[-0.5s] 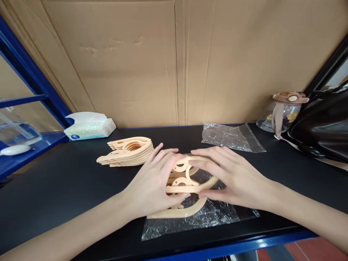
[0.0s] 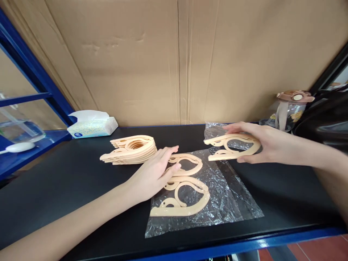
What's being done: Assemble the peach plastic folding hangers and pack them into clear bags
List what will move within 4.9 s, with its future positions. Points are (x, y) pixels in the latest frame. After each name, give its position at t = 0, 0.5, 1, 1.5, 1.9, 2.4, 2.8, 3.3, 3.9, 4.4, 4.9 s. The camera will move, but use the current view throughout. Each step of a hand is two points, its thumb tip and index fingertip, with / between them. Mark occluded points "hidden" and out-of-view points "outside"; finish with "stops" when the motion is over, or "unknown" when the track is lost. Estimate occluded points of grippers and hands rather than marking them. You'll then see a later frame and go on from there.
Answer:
clear plastic bag with peach hangers: (200, 194) (200, 195) (206, 200) (209, 203) (209, 202) (210, 202) (209, 203) (207, 202) (206, 201) stops
peach folding hanger: (234, 146) (231, 166) (220, 167) (210, 170) (207, 170) (198, 171) (189, 172) (189, 173) (187, 171) stops
left hand: (179, 164)/(180, 148) (181, 168)/(179, 150) (165, 167)/(183, 157) (171, 167)/(186, 159) (171, 166)/(187, 159) (170, 166)/(186, 160) (163, 163)/(180, 157) (171, 166)/(181, 162) (181, 180)/(183, 159) (182, 187)/(186, 159) (180, 182)/(186, 159)
right hand: (237, 156)/(225, 132) (239, 175)/(229, 159) (228, 177)/(211, 150) (221, 187)/(203, 153) (231, 156)/(215, 144) (219, 172)/(207, 147) (209, 178)/(198, 154) (209, 176)/(198, 154) (205, 176)/(196, 155) (218, 159)/(207, 142) (212, 169)/(205, 138)

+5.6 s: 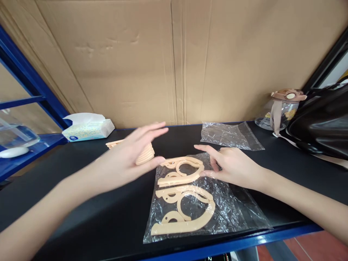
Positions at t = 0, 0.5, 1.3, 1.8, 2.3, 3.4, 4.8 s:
clear plastic bag with peach hangers: (201, 199) (201, 202) (201, 202) (201, 202) (201, 202) (202, 192) (197, 194)
peach folding hanger: (117, 144) (129, 147) (186, 172) (195, 170) (207, 167) (223, 173) (189, 204)
left hand: (163, 159)/(168, 130) (129, 157)/(130, 140) (180, 189)/(183, 154) (184, 188)/(182, 156) (186, 191)/(184, 150) (176, 197)/(181, 156) (157, 241)/(180, 160)
right hand: (202, 174)/(196, 148) (210, 165)/(198, 151) (204, 175)/(207, 182) (202, 187)/(194, 148) (213, 184)/(199, 150) (234, 190)/(213, 160) (216, 210)/(188, 179)

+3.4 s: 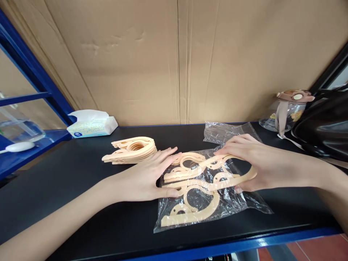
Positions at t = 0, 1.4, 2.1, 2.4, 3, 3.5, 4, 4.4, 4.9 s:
clear plastic bag with peach hangers: (206, 190) (200, 193) (196, 192) stops
peach folding hanger: (228, 172) (193, 202) (188, 200) (188, 200) (182, 199) stops
peach folding hanger: (132, 146) (132, 146) (132, 146) (132, 146) (132, 146) (135, 142) (186, 160) (187, 165) (196, 156)
left hand: (179, 194)/(184, 154) (159, 238)/(183, 158) (158, 187)/(182, 162) (155, 182)/(181, 163) (139, 151)/(142, 130) (140, 144)/(137, 139) (183, 180)/(180, 141) (183, 183)/(184, 147) (181, 172)/(178, 142)
right hand: (238, 189)/(216, 159) (219, 209)/(191, 177) (214, 202)/(208, 190) (217, 201)/(209, 191) (221, 213)/(227, 202) (213, 201)/(231, 193) (217, 155)/(220, 161) (209, 167)/(196, 153) (212, 157)/(204, 139)

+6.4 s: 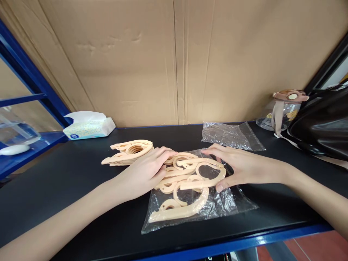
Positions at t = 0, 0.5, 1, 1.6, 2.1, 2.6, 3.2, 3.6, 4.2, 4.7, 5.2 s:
clear plastic bag with peach hangers: (195, 192) (192, 192) (195, 192) (195, 200) (193, 198) (191, 190) (179, 130) (183, 133) stops
clear plastic bag: (231, 135) (231, 135) (231, 135) (231, 135) (231, 135) (231, 135) (222, 176) (214, 211) (200, 184) (202, 187) (202, 187)
peach folding hanger: (181, 201) (181, 201) (181, 201) (185, 208) (191, 210) (187, 193) hidden hidden hidden hidden hidden
peach folding hanger: (202, 173) (184, 178) (185, 179) (190, 181) (188, 174) (185, 177) hidden hidden hidden hidden hidden
left hand: (165, 166)/(180, 157) (183, 184)/(190, 160) (187, 210)/(202, 178) (191, 224)/(209, 196) (194, 227)/(212, 198) (204, 238)/(219, 222) (178, 141)/(197, 138) (185, 149)/(197, 140) (173, 205)/(176, 165) (163, 198)/(166, 156) (166, 219)/(168, 157)
right hand: (219, 188)/(199, 155) (199, 184)/(208, 176) (217, 156)/(217, 147) (209, 163)/(197, 144) (199, 183)/(183, 158) (203, 161)/(193, 144) unknown

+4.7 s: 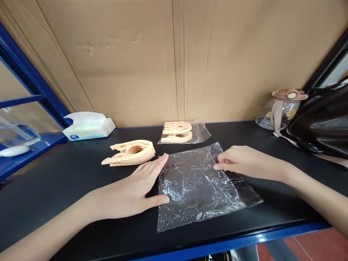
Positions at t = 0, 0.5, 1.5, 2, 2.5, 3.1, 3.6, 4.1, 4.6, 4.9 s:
clear plastic bag: (202, 186) (202, 185) (202, 193) (199, 195) (195, 190) (195, 193) (197, 196) (201, 199) stops
peach folding hanger: (131, 149) (131, 149) (131, 149) (131, 149) (133, 149) (132, 176) (133, 196) (141, 183) (195, 163) (193, 161)
left hand: (163, 197)/(166, 155) (166, 218)/(168, 156) (160, 240)/(169, 159) (155, 186)/(157, 133) (136, 158)/(136, 140) (138, 158)/(138, 140) (122, 220)/(137, 171) (131, 192)/(155, 161) (190, 181)/(198, 141) (189, 183)/(189, 140)
right hand: (216, 164)/(233, 172) (210, 145)/(210, 163) (216, 191)/(198, 177) (220, 201)/(196, 177) (218, 203)/(193, 167) (214, 201)/(203, 180) (223, 180)/(224, 186) (215, 162)/(207, 157) (208, 161)/(197, 147) (207, 160)/(196, 146)

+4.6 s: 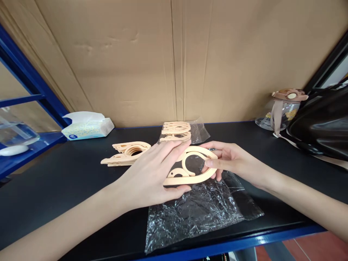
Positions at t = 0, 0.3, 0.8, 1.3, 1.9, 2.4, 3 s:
peach folding hanger: (190, 165) (189, 164) (188, 160) (188, 169) (219, 164) (209, 167) (186, 172)
left hand: (185, 184)/(194, 143) (185, 185)/(185, 142) (182, 178)/(183, 143) (188, 186)/(186, 148) (170, 204)/(171, 159) (171, 197)/(171, 157) (173, 192)/(172, 152)
right hand: (203, 163)/(193, 149) (203, 163)/(193, 148) (201, 160)/(193, 144) (195, 188)/(184, 151) (226, 176)/(210, 156) (221, 180)/(206, 154) (205, 175)/(195, 154)

